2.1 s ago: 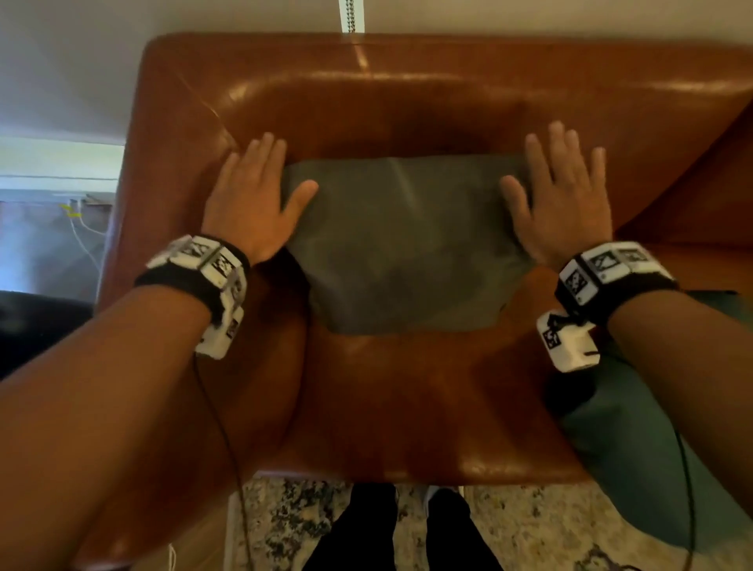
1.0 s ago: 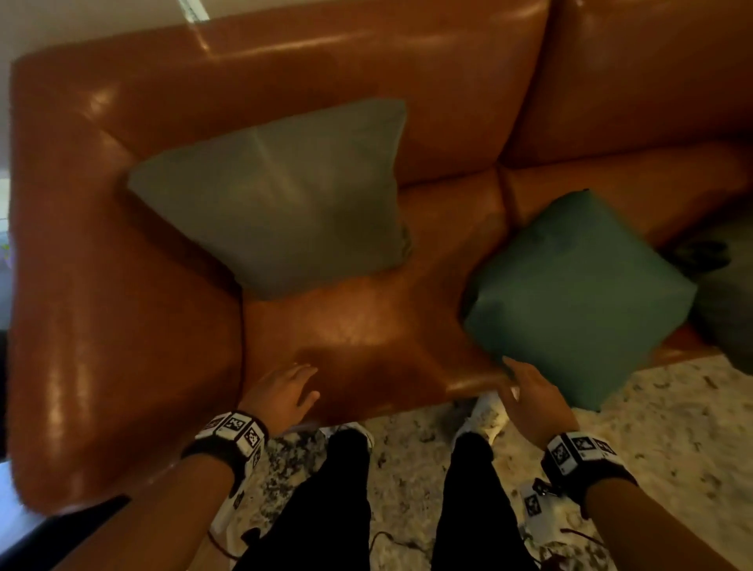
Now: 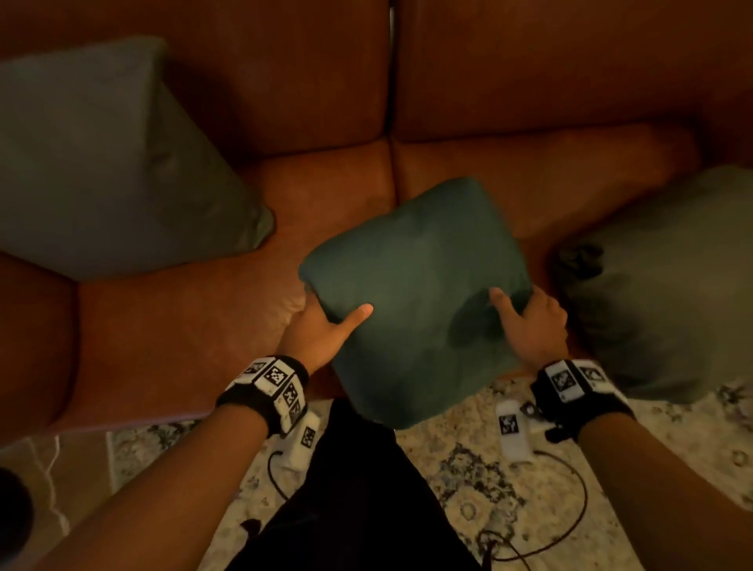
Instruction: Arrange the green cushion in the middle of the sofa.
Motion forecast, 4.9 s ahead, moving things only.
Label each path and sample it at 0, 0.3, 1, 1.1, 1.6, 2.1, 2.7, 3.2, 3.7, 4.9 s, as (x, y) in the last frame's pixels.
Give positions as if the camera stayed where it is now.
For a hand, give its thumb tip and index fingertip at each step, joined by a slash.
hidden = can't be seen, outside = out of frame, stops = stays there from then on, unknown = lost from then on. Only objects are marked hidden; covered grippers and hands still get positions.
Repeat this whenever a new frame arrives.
green cushion: (418, 297) (403, 320) (402, 325) (403, 326) (406, 325) (407, 331) (409, 329) (407, 311) (398, 256) (394, 249)
left hand: (369, 305)/(326, 279) (343, 295)/(302, 270) (328, 230)/(305, 239) (335, 235)/(313, 248) (344, 259)/(304, 245) (306, 273)/(286, 250) (293, 250)/(282, 265) (332, 278)/(311, 263) (328, 229)/(305, 224) (324, 342)/(329, 335)
right hand: (495, 292)/(530, 288) (487, 320)/(488, 342) (451, 207)/(466, 215) (451, 218)/(466, 225) (457, 233)/(479, 237) (470, 238)/(490, 224) (510, 220)/(512, 226) (485, 244)/(488, 250) (501, 202)/(499, 214) (505, 295)/(493, 302)

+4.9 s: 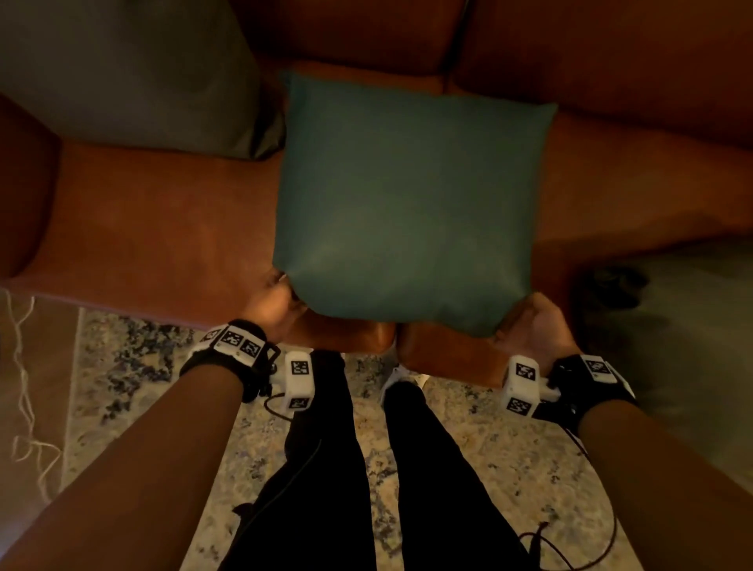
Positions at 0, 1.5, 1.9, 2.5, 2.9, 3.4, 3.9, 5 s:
green cushion: (408, 206) (410, 215) (410, 213) (409, 220) (411, 220) (409, 220) (409, 222) (412, 277)
left hand: (299, 284)/(306, 278) (265, 290)/(275, 298) (281, 293)/(288, 292) (262, 295)/(268, 300) (261, 304)/(266, 312) (264, 281)/(274, 303) (264, 288)/(273, 292) (390, 214)/(366, 153)
right hand: (515, 297)/(499, 300) (516, 315)/(504, 315) (505, 319)/(500, 314) (507, 332)/(495, 342) (522, 338)/(523, 332) (514, 339)/(503, 351) (516, 347)/(514, 357) (430, 266)/(472, 228)

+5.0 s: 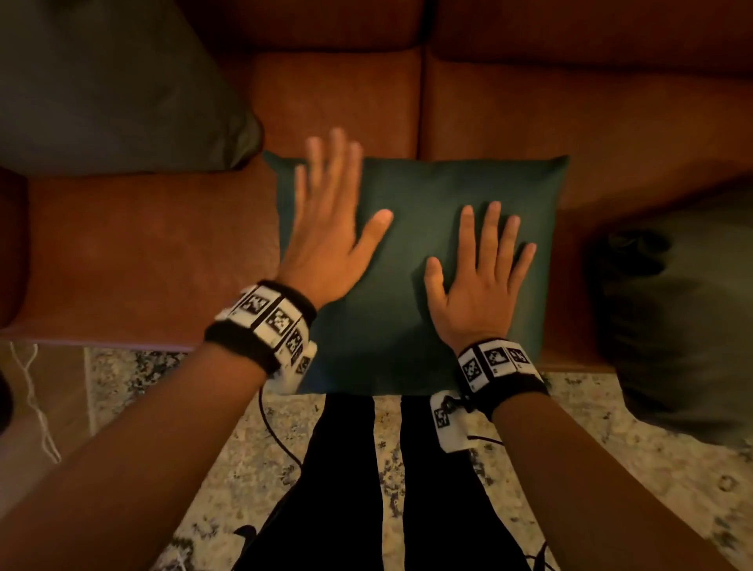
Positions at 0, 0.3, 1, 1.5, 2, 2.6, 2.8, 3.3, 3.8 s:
left hand: (384, 212)/(349, 148) (349, 169)/(316, 150) (390, 245)/(395, 188) (360, 261)/(348, 202) (414, 268)/(396, 209) (414, 258)/(396, 201) (409, 258)/(392, 201) (413, 257)/(400, 200) (415, 253)/(401, 196)
right hand: (435, 260)/(474, 213) (440, 263)/(471, 218) (442, 271)/(474, 226) (438, 268)/(467, 222) (425, 214)/(425, 172) (524, 187)/(548, 156) (524, 182)/(549, 145) (502, 326)/(540, 303) (530, 383)/(565, 368)

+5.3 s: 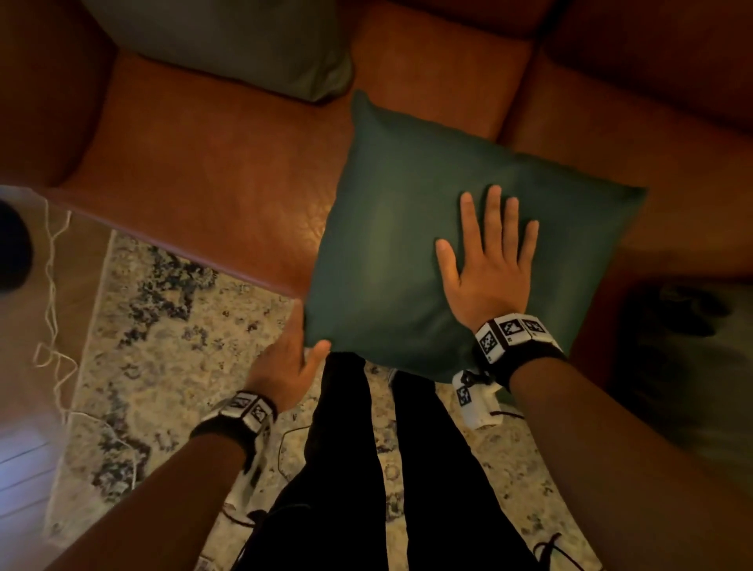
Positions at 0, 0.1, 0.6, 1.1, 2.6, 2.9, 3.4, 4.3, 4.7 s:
green cushion: (453, 250) (453, 250) (466, 260) outside (447, 262) stops
left hand: (330, 338)/(302, 295) (312, 323)/(299, 298) (359, 155)/(338, 154) outside (387, 105)/(373, 97) (364, 138)/(342, 104) (439, 246)/(436, 188) (439, 236)/(440, 183) (441, 232)/(442, 181)
right hand: (444, 242)/(471, 197) (446, 240)/(470, 196) (594, 238)/(615, 255) outside (480, 259)/(526, 222) (479, 265)/(525, 227) (474, 212)/(486, 170) (508, 283)/(546, 255) (489, 347)/(541, 326)

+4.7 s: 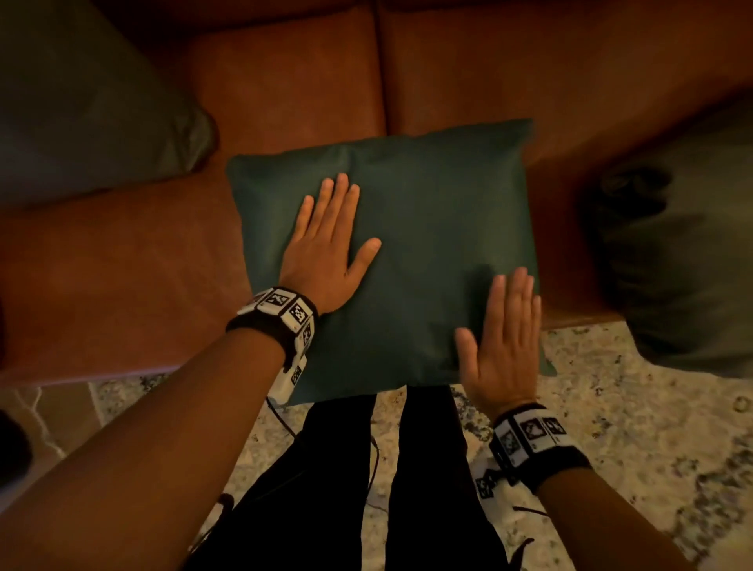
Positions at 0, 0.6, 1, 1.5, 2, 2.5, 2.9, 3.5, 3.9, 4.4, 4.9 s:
green cushion: (392, 261) (392, 261) (392, 261) (392, 261) (392, 261) (399, 269) (398, 270) (372, 252) (354, 136) outside outside
left hand: (373, 238)/(349, 188) (374, 238)/(351, 187) (376, 251)/(352, 195) (326, 340)/(277, 305) (321, 363)/(271, 342) (309, 373)/(276, 333) (300, 394)/(308, 366) (39, 255)/(75, 249) (228, 200)/(159, 130) outside outside
right hand: (471, 323)/(508, 279) (517, 322)/(546, 291) (416, 213)/(435, 159) (406, 209)/(418, 159) (405, 210)/(416, 162) (521, 267)/(546, 232) (557, 333)/(536, 337) (655, 219)/(642, 193) (501, 111)/(542, 57) outside outside

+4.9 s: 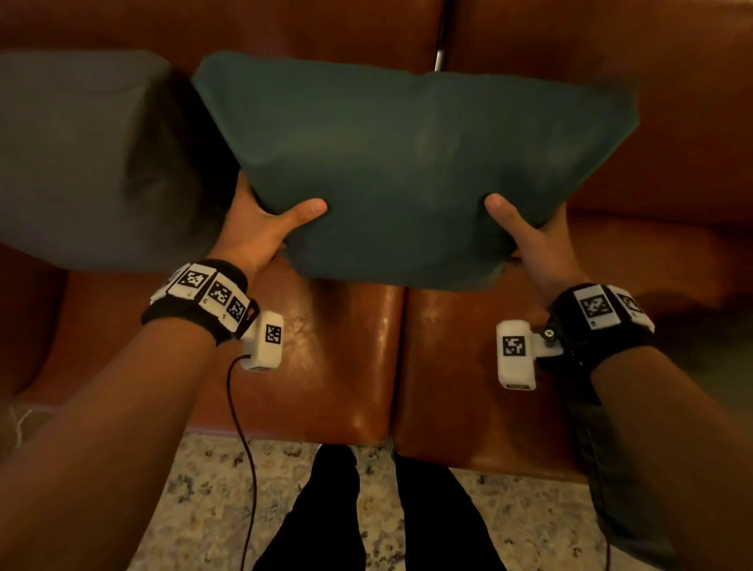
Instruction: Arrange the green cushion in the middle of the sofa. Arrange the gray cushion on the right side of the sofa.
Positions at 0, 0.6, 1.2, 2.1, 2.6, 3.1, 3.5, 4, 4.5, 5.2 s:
gray cushion: (700, 377) (700, 377) (700, 377) (700, 377) (700, 377) (700, 377) outside outside outside outside
left hand: (324, 197)/(274, 161) (390, 130)/(385, 53) (374, 204)/(368, 120) (252, 425)/(263, 411) (294, 458)/(303, 448) (529, 480)/(526, 464) (690, 474)/(626, 443) (624, 438)/(571, 407) (588, 329)/(571, 340) (608, 360)/(554, 355)
right hand: (490, 200)/(532, 171) (436, 137)/(470, 65) (434, 186)/(451, 118) (471, 529)/(473, 509) outside outside outside outside outside outside/(733, 358)

